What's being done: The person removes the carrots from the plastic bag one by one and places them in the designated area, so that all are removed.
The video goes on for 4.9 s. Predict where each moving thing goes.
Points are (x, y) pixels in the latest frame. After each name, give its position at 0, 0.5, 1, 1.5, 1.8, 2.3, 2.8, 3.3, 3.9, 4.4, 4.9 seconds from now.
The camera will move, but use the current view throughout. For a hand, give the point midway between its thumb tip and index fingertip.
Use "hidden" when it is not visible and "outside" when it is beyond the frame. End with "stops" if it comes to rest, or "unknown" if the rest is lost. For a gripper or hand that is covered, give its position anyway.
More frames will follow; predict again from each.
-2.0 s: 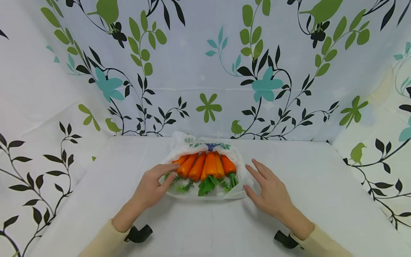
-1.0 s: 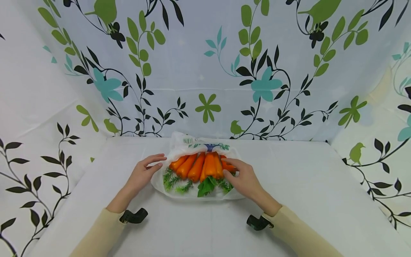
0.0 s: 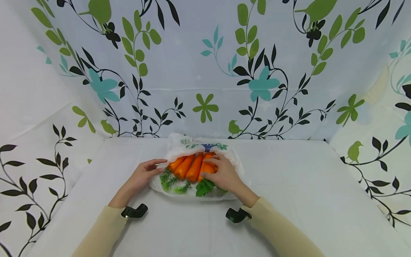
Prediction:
orange carrot with broad leaves: (208, 164) (207, 164) (207, 163) (208, 163) (211, 163) (225, 158) (242, 155) (253, 155) (253, 159) stops
right hand: (200, 167) (200, 168) (202, 168) (204, 165) (209, 166) (224, 161) (241, 157) (250, 157) (250, 161) (250, 160) (253, 158)

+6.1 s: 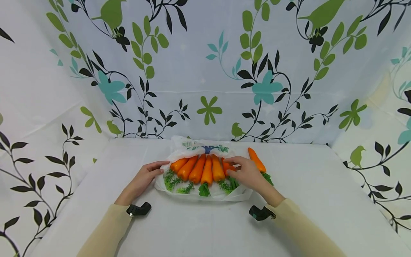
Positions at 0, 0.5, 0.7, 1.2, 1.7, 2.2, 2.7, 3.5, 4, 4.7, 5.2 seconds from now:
yellow-orange carrot with feathery leaves: (218, 168) (218, 168) (218, 168) (216, 167) (215, 167) (217, 166) (216, 163) (222, 164) (239, 163) (266, 159) (275, 163)
right hand: (222, 166) (214, 169) (211, 172) (209, 173) (209, 172) (212, 165) (214, 161) (223, 163) (240, 163) (267, 159) (273, 163)

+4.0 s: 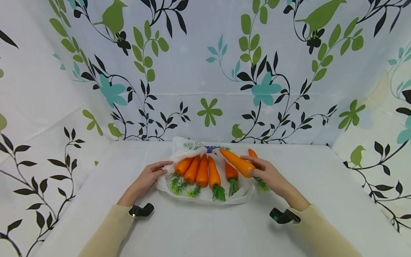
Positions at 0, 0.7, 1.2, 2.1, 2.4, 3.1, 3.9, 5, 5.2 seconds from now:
yellow-orange carrot with feathery leaves: (240, 163) (267, 160) (275, 163) (270, 164) (267, 165) stops
dark orange carrot with green stalks: (231, 171) (231, 171) (231, 171) (231, 171) (231, 171) (231, 171) (231, 171) (227, 169) (222, 168)
right hand: (241, 164) (267, 160) (273, 164) (269, 167) (269, 167) (270, 163) (243, 166) (222, 172) (218, 172)

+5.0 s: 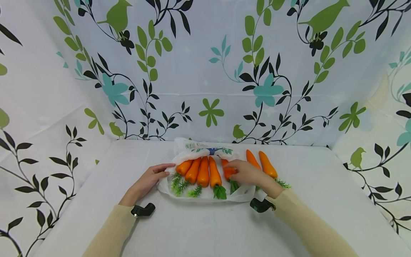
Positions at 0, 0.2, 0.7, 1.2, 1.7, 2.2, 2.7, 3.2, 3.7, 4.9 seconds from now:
dark orange carrot with green stalks: (229, 169) (224, 168) (221, 168) (222, 168) (222, 167) (225, 166) (227, 166) (234, 170) (245, 172) (284, 164)
right hand: (223, 172) (220, 173) (215, 176) (215, 175) (217, 172) (219, 169) (222, 168) (230, 172) (243, 177) (279, 170)

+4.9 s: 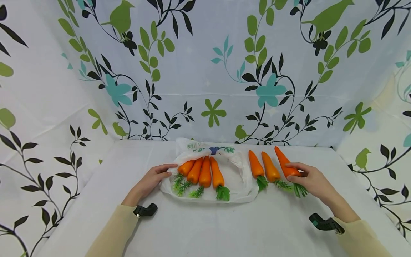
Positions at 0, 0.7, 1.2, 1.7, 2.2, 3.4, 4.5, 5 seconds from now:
right hand: (282, 171) (281, 170) (278, 172) (280, 172) (282, 169) (248, 174) (212, 178) (211, 178)

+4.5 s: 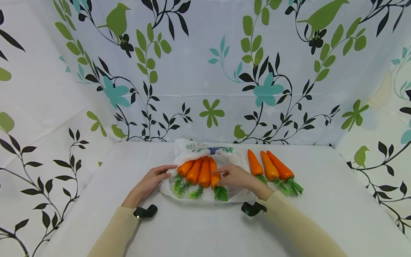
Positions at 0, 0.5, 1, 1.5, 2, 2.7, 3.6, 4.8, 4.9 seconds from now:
orange carrot with broad leaves: (215, 173) (214, 173) (215, 172) (215, 171) (219, 168) (228, 169) (250, 170) (293, 164) (295, 164)
right hand: (211, 178) (210, 179) (209, 177) (210, 176) (214, 171) (227, 172) (249, 175) (290, 168) (292, 168)

